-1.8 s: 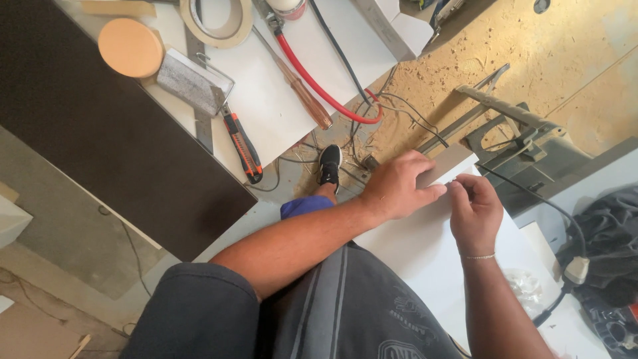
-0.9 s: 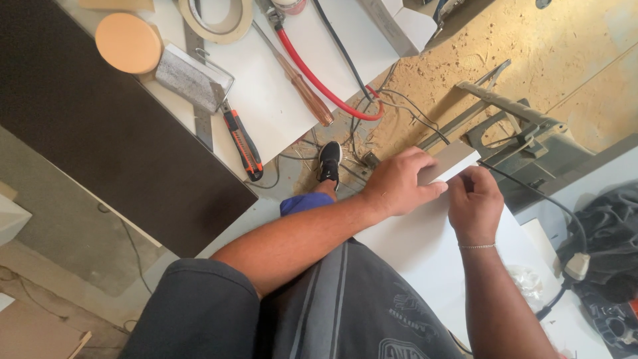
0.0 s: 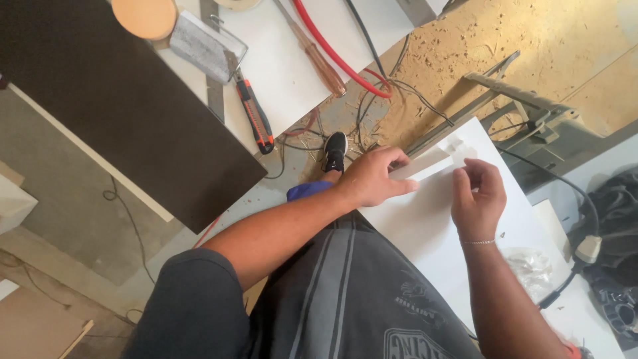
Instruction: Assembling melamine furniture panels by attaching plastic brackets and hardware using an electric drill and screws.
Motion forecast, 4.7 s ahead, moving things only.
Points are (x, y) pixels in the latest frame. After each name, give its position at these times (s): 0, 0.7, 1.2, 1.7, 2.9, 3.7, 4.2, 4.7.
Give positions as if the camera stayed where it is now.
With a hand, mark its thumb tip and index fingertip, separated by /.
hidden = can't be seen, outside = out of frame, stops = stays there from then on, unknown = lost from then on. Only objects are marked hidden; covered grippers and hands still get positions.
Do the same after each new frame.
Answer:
small white melamine block: (423, 167) (378, 194) (379, 192) (379, 192) (379, 189) (380, 189) (378, 190) (380, 184)
left hand: (414, 186)/(407, 165) (367, 214)/(364, 194) (366, 213)/(366, 193) (369, 214)/(366, 191) (364, 213)/(365, 190) (365, 213)/(365, 188) (364, 213)/(365, 190) (370, 204)/(367, 180)
right hand: (461, 171)/(466, 163) (379, 210)/(382, 209) (375, 214)/(373, 210) (381, 207)/(384, 207) (390, 199)/(391, 210) (390, 200)/(389, 210) (389, 201)/(388, 211) (384, 200)/(390, 202)

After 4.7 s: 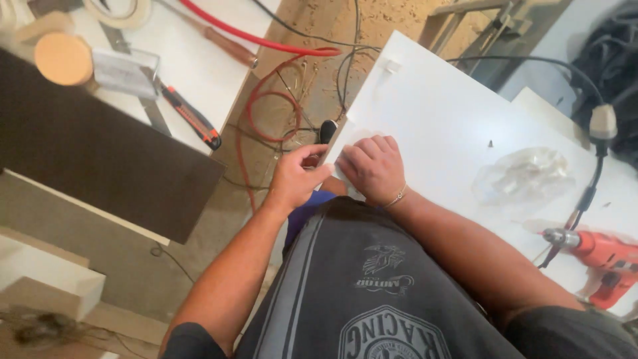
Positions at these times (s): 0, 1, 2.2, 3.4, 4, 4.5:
small white melamine block: (337, 143) (336, 143) (329, 147) (512, 194) (492, 201) hidden
left hand: (334, 166)/(327, 144) (332, 166)/(324, 144) (323, 171)/(320, 155) (375, 178)/(355, 166) (343, 158)/(336, 157) (357, 169)/(349, 143)
right hand: (342, 155)/(349, 154) (347, 154)/(353, 153) (406, 200)/(410, 192) (566, 282)/(560, 274) (497, 171)/(505, 160) (524, 185)/(517, 193)

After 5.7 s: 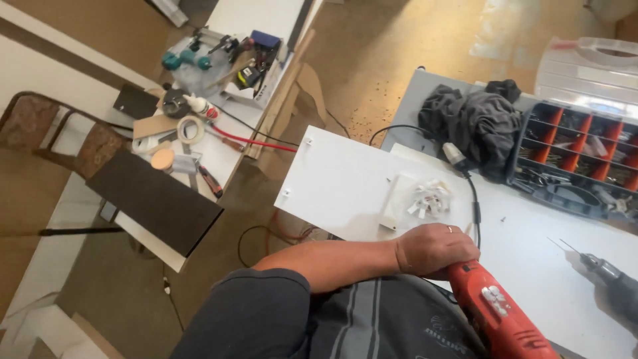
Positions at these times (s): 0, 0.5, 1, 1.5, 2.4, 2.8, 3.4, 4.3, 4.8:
red electric drill: (490, 305) (388, 261) (329, 194) (315, 148) (299, 128) (289, 123) (297, 123) (297, 127) (308, 135)
left hand: (477, 269)/(479, 258) (381, 222)/(382, 216) (305, 152)/(299, 148) (303, 137)/(305, 132) (298, 143)/(299, 139) (300, 146)/(302, 140) (303, 148)/(305, 142) stops

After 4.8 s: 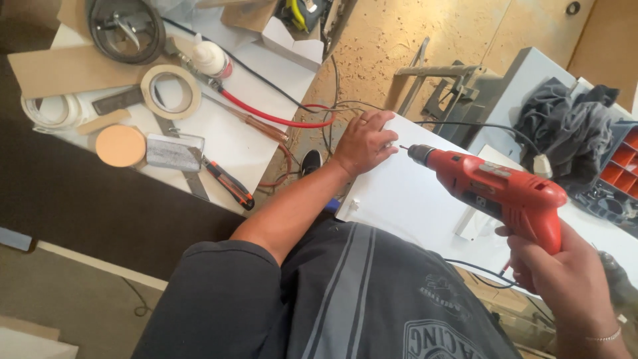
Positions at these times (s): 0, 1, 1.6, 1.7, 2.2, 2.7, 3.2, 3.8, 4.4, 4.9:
red electric drill: (490, 187) (488, 311) (492, 257) (487, 241) (468, 214) (465, 208) (462, 208) (462, 207) (456, 207) (456, 190)
left hand: (394, 150)/(391, 142) (500, 245)/(491, 242) (464, 208)/(461, 207) (436, 206)/(458, 188) (384, 149)/(385, 138) (390, 150)/(391, 138) (394, 148)/(391, 140) (391, 148)/(391, 138) (388, 147)/(390, 141) (389, 142)/(388, 134)
right hand: (519, 247)/(501, 232) (519, 349)/(477, 330) (497, 301)/(505, 279) (492, 288)/(500, 266) (476, 258)/(474, 250) (474, 253)/(480, 240) (473, 255)/(482, 229) (474, 254)/(486, 231) (469, 253)/(485, 234) (473, 237)/(488, 212)

